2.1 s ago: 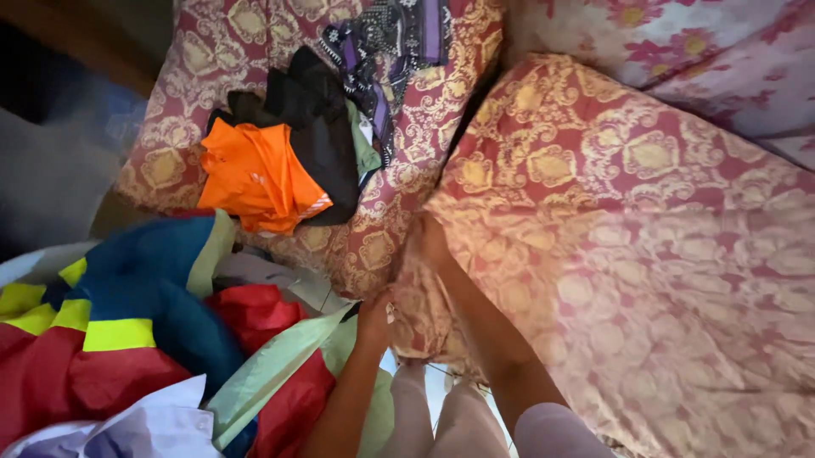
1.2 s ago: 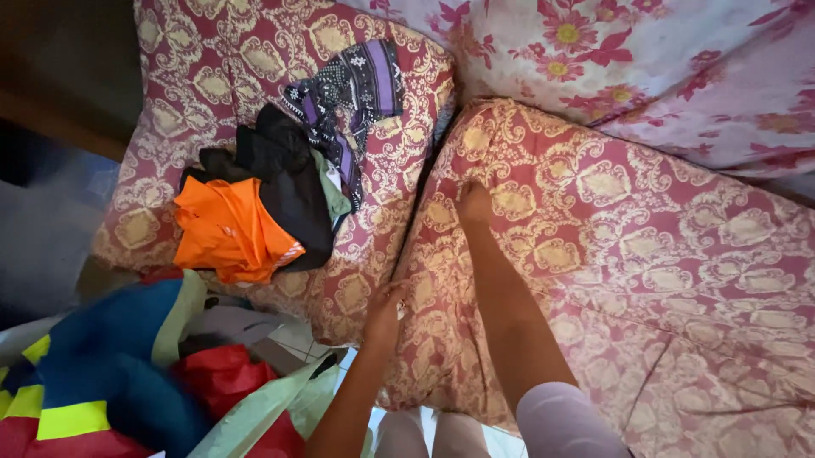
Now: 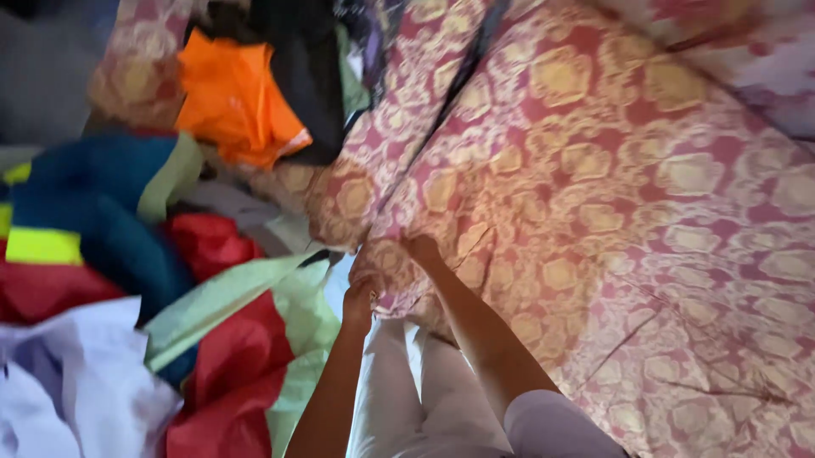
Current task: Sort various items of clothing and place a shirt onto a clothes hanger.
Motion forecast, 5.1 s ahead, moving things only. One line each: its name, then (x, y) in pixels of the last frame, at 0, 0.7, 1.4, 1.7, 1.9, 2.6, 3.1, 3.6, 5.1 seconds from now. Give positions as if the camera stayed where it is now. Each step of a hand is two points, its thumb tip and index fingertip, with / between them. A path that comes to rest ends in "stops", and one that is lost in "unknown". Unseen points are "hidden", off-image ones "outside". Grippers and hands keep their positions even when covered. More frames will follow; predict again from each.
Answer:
small crumpled white scraps: (373, 298) hidden hidden hidden (419, 307) (436, 328) (502, 378) (562, 403) (651, 320)
red and gold patterned sofa cover: (605, 242) (571, 263) (593, 252) (573, 243) (564, 238) (625, 272) (704, 368) (704, 368) (723, 330)
left hand: (373, 281)/(373, 277) (368, 315)/(373, 311) (419, 324)/(422, 314) (426, 304)/(430, 297) (419, 296)/(424, 290) (438, 308)/(439, 307) (515, 359)/(521, 352) (586, 387)/(585, 390) (662, 306)/(664, 303)
right hand: (400, 237)/(410, 247) (403, 245)/(416, 241) (474, 246)/(467, 237) (470, 217)/(466, 215) (492, 210)/(493, 202) (521, 256)/(528, 242) (631, 399)/(640, 390) outside (763, 385)/(767, 381)

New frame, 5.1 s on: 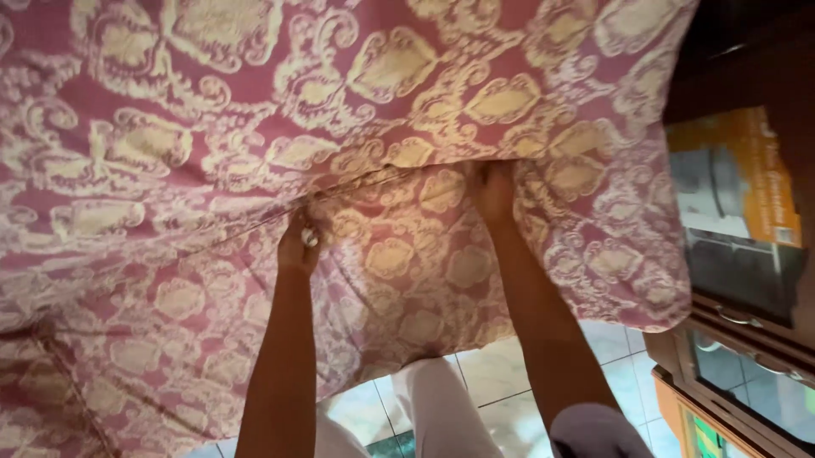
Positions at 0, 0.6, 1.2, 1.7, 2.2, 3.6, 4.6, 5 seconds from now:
small crumpled white scraps: (309, 237) (328, 282) (345, 331) (427, 311) (584, 316) (584, 204) (600, 178) (583, 207)
red and gold patterned sofa cover: (318, 197) (232, 233) (232, 233) (232, 233) (233, 241) (251, 235) (238, 245) (229, 223)
left hand: (301, 215)/(304, 208) (319, 261)/(321, 249) (337, 297)/(349, 282) (423, 270)/(436, 250) (580, 281)/(576, 245) (567, 167)/(549, 147) (589, 138)/(575, 117) (579, 180)/(559, 154)
right hand: (476, 168)/(483, 157) (466, 219)/(480, 195) (501, 292)/(510, 272) (628, 249)/(631, 217) (694, 153)/(680, 138) outside (620, 23)/outside (575, 35)/outside

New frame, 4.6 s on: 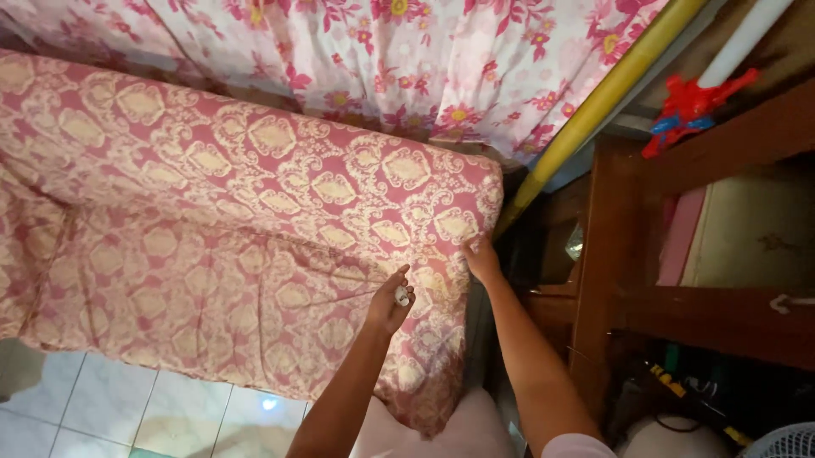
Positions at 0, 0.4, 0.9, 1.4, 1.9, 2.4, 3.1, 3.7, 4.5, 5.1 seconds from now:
small crumpled white scraps: (402, 296) (387, 304) (354, 335) (220, 409) (149, 438) (48, 439) outside outside outside outside
red and gold patterned sofa cover: (236, 235) (240, 224) (255, 236) (255, 236) (255, 236) (255, 236) (255, 236) (255, 236) outside outside
left hand: (401, 273)/(408, 264) (387, 288)/(392, 275) (347, 317)/(356, 303) (205, 391)/(214, 381) (128, 423)/(137, 406) (17, 427)/(31, 405) outside outside outside outside
right hand: (463, 242)/(478, 225) (458, 238)/(483, 218) (418, 271)/(433, 250) (276, 330)/(281, 306) (191, 339)/(194, 314) (130, 313)/(129, 291) outside outside outside outside

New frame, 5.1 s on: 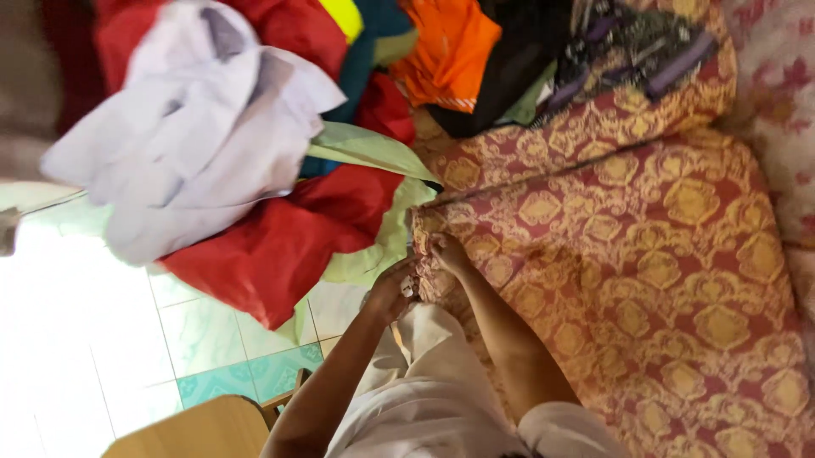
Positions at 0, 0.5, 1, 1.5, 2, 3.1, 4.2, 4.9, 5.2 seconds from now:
green plastic clothes hanger: hidden hidden hidden hidden hidden hidden outside (266, 73) (266, 89)
small crumpled white scraps: (407, 288) (422, 268) (418, 264) (372, 268) (211, 239) outside outside (8, 66) (90, 119)
red and gold patterned sofa cover: (611, 343) (622, 355) (655, 369) (423, 397) stops
left hand: (412, 265)/(421, 256) (418, 243)/(428, 233) (408, 236)/(425, 232) (357, 238)/(374, 231) (180, 213)/(198, 199) outside outside outside/(1, 20) (78, 76)/(97, 77)
right hand: (430, 245)/(429, 234) (453, 208)/(450, 197) (451, 196)/(446, 189) (405, 184)/(399, 176) (248, 156)/(243, 149) (7, 7)/outside outside (323, 9)/(319, 22) (290, 118)/(306, 94)

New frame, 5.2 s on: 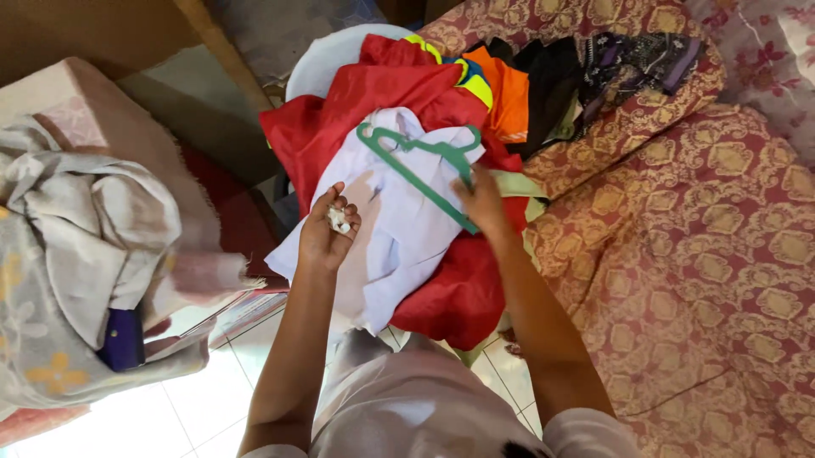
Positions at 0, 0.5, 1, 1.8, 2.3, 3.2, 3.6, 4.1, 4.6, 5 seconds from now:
green plastic clothes hanger: (430, 165) (469, 160) (462, 155) (515, 84) (505, 180) (498, 188) (496, 197) (500, 195) (479, 189) (484, 163)
white collared shirt: (388, 216) (388, 216) (388, 216) (398, 216) (407, 222) (404, 220) (408, 223) (404, 220) (399, 226) (390, 212)
small crumpled white scraps: (339, 220) (344, 209) (352, 203) (334, 212) (351, 206) (374, 194) (388, 189) (392, 188) (407, 204) (366, 225)
left hand: (331, 191)/(340, 188) (342, 181)/(351, 179) (354, 173)/(363, 171) (331, 182)/(341, 181) (354, 176)/(364, 174) (381, 170)/(387, 166) (398, 166)/(403, 168) (405, 168)/(404, 168) (426, 185)/(428, 184) (385, 207)/(388, 205)
right hand: (456, 181)/(463, 161) (508, 184)/(518, 177) (456, 199)/(458, 204) (481, 100)/(492, 110) (548, 191)/(555, 187) (525, 190)/(536, 190) (525, 198)/(535, 198) (533, 201)/(541, 198) (498, 191)/(507, 186) (484, 174)/(495, 167)

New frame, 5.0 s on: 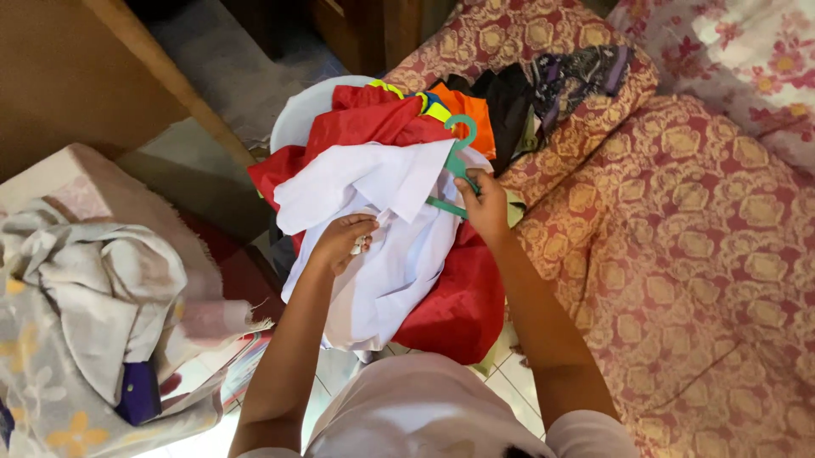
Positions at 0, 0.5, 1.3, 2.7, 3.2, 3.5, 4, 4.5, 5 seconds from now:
green plastic clothes hanger: (456, 172) (421, 184) (420, 190) (404, 186) (395, 160) (405, 178) (391, 213) stops
white collared shirt: (379, 229) (374, 239) (375, 238) (383, 232) (369, 233) (368, 238) (365, 243) (370, 245) (373, 247)
small crumpled white scraps: (359, 244) (335, 222) (367, 236) (395, 208) (404, 204) (400, 215) (380, 233) (350, 219) (352, 235)
left hand: (374, 225)/(377, 224) (342, 190)/(350, 187) (375, 212)/(383, 209) (405, 185)/(400, 192) (407, 178)/(411, 175) (405, 190)/(409, 188) (383, 204)/(391, 207) (332, 192)/(357, 190) (350, 211)/(360, 209)
right hand: (457, 180)/(467, 174) (434, 187)/(432, 182) (445, 189)/(460, 181) (463, 197)/(466, 189) (420, 225)/(427, 213) (421, 222)/(428, 212) (407, 240)/(407, 228) (424, 214)/(424, 208) (430, 216)/(439, 208)

